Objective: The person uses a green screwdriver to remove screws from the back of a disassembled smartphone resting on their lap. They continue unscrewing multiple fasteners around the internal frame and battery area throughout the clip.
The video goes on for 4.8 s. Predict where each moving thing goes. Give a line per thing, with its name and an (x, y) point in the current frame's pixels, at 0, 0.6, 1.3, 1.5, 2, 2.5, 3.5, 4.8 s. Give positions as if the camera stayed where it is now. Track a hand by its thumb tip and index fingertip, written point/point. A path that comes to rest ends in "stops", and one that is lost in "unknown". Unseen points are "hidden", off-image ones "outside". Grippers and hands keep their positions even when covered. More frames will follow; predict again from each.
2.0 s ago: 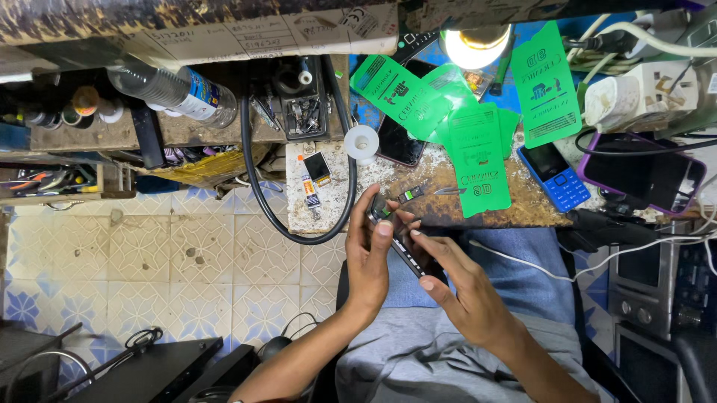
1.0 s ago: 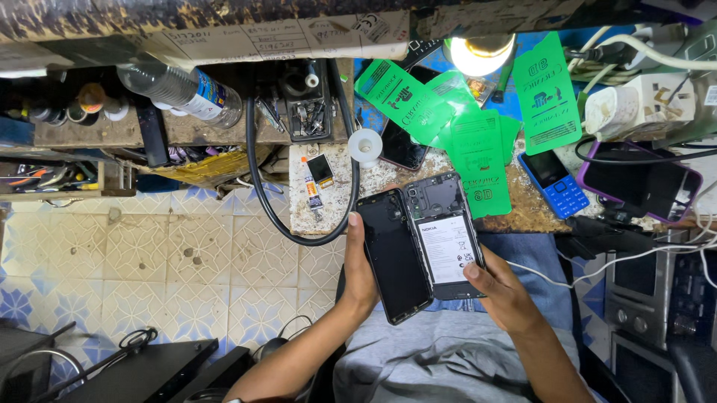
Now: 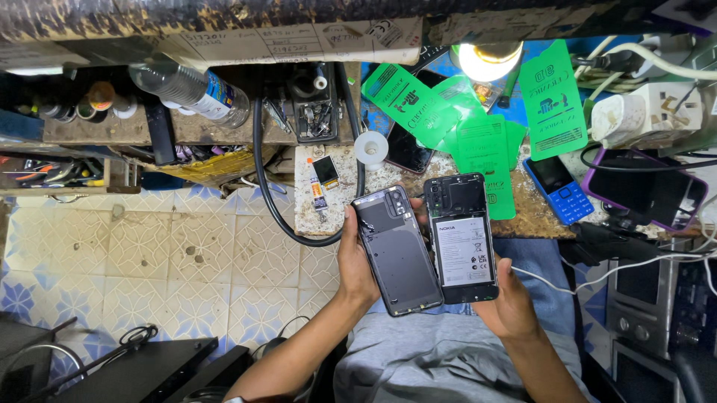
opened Nokia smartphone body: (462, 238) (471, 234) (522, 222) (525, 225) (474, 251) (364, 229) (345, 224) (389, 237)
dark smartphone back cover: (397, 251) (392, 246) (422, 289) (427, 309) (427, 315) (434, 307) (440, 216) (440, 198)
left hand: (351, 212)/(402, 196) (343, 210)/(413, 206) (417, 236)/(421, 243) (441, 268)/(466, 267) (429, 248)/(458, 254) (313, 220)/(376, 183) (289, 215)/(357, 177) (349, 207)/(421, 194)
right hand: (506, 266)/(455, 239) (518, 263)/(451, 238) (577, 264)/(500, 224) (578, 267)/(499, 228) (526, 284)/(463, 259) (445, 285)/(439, 267) (451, 252)/(445, 193) (528, 228)/(527, 212)

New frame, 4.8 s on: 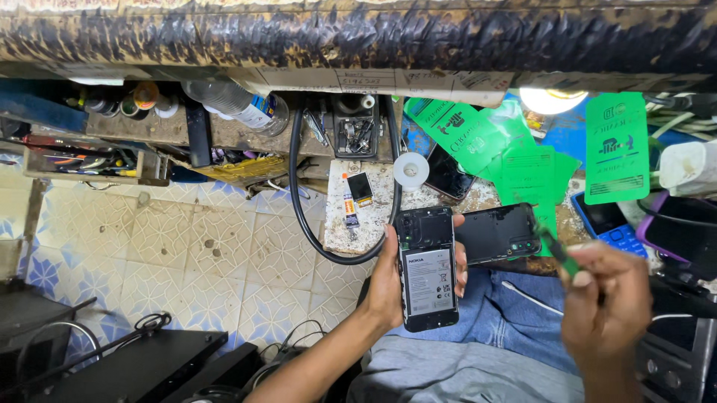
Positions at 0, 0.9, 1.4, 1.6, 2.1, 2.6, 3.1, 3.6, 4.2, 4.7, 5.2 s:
opened Nokia smartphone body: (428, 269) (432, 276) (450, 309) (462, 326) (464, 321) (460, 311) (456, 305) (452, 300) stops
green screwdriver: (560, 254) (487, 298) (500, 316) (509, 320) (516, 312) (509, 309) (542, 287) (537, 288) (524, 300) (525, 299) (520, 291)
left hand: (388, 234)/(464, 226) (404, 254)/(458, 233) (420, 267)/(482, 262) (431, 279)/(493, 282) (430, 274)/(495, 277) (427, 266)/(490, 269) (415, 263)/(483, 258) (406, 261)/(480, 250) (410, 268)/(477, 245) (416, 280)/(468, 244) (413, 264)/(474, 246)
right hand: (584, 278)/(582, 258) (499, 325)/(508, 305) (530, 348)/(509, 335) (529, 337)/(544, 349) (504, 346)/(525, 306) (496, 342)/(513, 301) (563, 304)/(562, 297) (554, 304)/(553, 299) (549, 318)/(549, 313) (532, 330)/(543, 288) (519, 333)/(528, 293)

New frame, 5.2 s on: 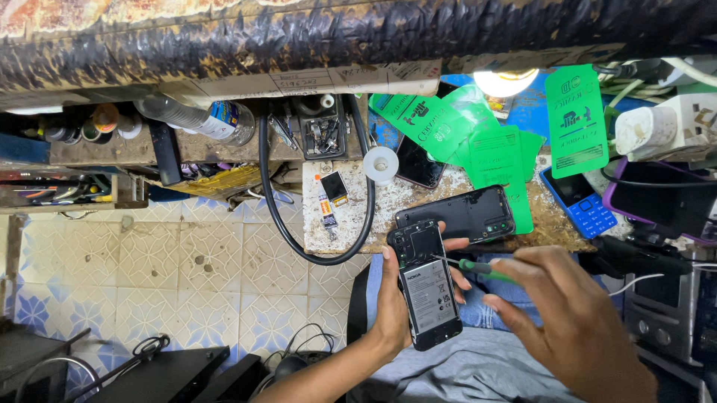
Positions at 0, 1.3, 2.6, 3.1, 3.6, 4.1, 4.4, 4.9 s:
opened Nokia smartphone body: (426, 284) (424, 279) (424, 286) (430, 287) (415, 255) (418, 258) (419, 260) (418, 265)
green screwdriver: (488, 271) (497, 257) (507, 276) (503, 267) (478, 244) (486, 241) (489, 244) (488, 251)
left hand: (385, 257)/(445, 232) (378, 244)/(443, 228) (379, 256)/(448, 230) (395, 271)/(447, 229) (388, 240)/(431, 215) (387, 239)/(434, 214) stops
right hand: (491, 311)/(496, 271) (496, 270)/(497, 262) (520, 293)/(521, 283) (522, 279)/(520, 274) (494, 245)/(497, 254) (493, 257)/(485, 242) (494, 260)/(492, 236) (506, 266)/(494, 248)

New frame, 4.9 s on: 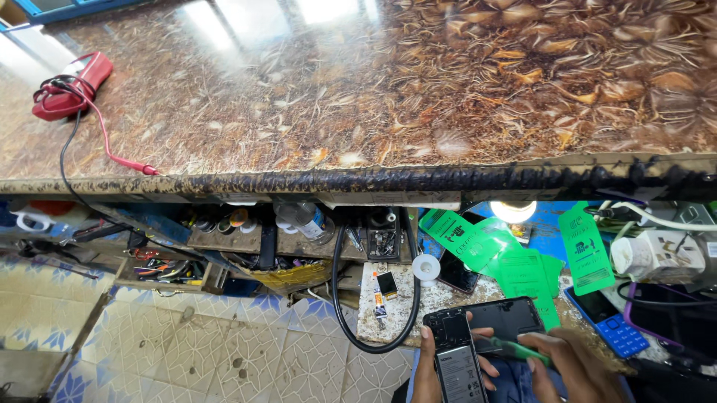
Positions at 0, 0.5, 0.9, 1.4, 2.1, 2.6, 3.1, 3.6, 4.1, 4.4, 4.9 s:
opened Nokia smartphone body: (456, 364) (456, 371) (457, 370) (456, 369) (461, 370) (314, 362) (258, 353) (234, 347) (232, 346) (237, 351) (360, 322)
green screwdriver: (516, 349) (518, 353) (521, 352) (532, 349) (543, 351) (584, 347) (602, 350) (595, 349) (591, 349) (590, 348) (602, 353)
left hand: (426, 334)/(473, 320) (423, 334)/(473, 322) (420, 331)/(476, 321) (419, 328)/(474, 319) (426, 327)/(500, 342) (312, 376)/(292, 304) (210, 398)/(191, 334) (159, 342)/(214, 314) (164, 332)/(212, 314) (168, 342)/(219, 318) (324, 358)/(339, 271)
right hand: (534, 365)/(522, 347) (531, 368)/(528, 351) (529, 376)/(529, 355) (541, 371)/(538, 356) (548, 371)/(545, 359) (611, 367)/(605, 360) (625, 374)/(619, 362) (616, 374)/(611, 361) (612, 374)/(607, 361) (612, 375)/(606, 362) (623, 377)/(626, 363)

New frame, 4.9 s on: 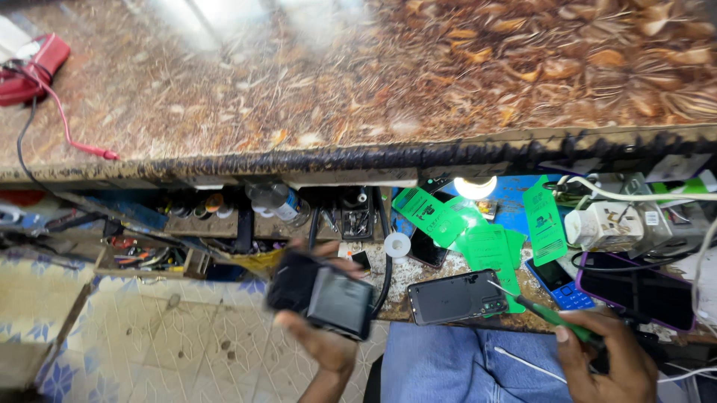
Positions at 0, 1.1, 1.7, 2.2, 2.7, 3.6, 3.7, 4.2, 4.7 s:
opened Nokia smartphone body: (320, 294) (437, 337) (437, 337) (434, 333) (441, 337) (433, 340) stops
green screwdriver: (549, 315) (512, 323) (513, 324) (504, 314) (508, 313) (493, 304) (495, 304) (492, 307) (503, 307)
left hand: (282, 328)/(302, 248) (406, 299)/(467, 296) (425, 322)/(462, 296) (417, 312)/(469, 318) (423, 309)/(478, 324) (412, 304)/(470, 321) (412, 304)/(472, 323) (407, 304)/(456, 301) (400, 302)/(448, 293)
right hand: (565, 335)/(569, 323) (527, 344)/(530, 334) (530, 339)/(525, 329) (525, 340)/(512, 324) (527, 326)/(521, 309) (507, 324)/(502, 303) (497, 327)/(498, 304) (501, 326)/(497, 305) (514, 321)/(512, 311)

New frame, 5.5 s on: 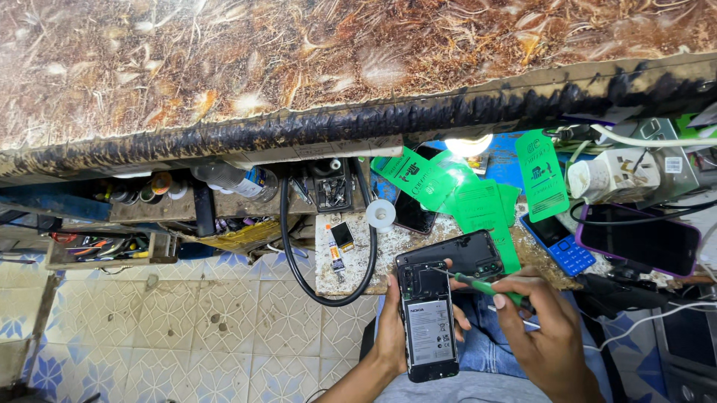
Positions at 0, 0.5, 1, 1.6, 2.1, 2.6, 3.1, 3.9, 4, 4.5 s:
left hand: (390, 283)/(451, 267) (393, 290)/(444, 265) (404, 299)/(439, 264) (402, 299)/(435, 263) (397, 290)/(440, 267) (399, 288)/(445, 268) (401, 288)/(448, 271) (400, 285)/(450, 270) (400, 286)/(451, 271) (396, 282)/(455, 279)
right hand: (502, 306)/(499, 295) (512, 302)/(507, 291) (504, 316)/(499, 289) (498, 313)/(482, 300) (495, 307)/(498, 272) (502, 313)/(486, 292) (503, 307)/(498, 289) (491, 315)/(495, 284) (488, 316)/(494, 283) (502, 300)/(494, 289)

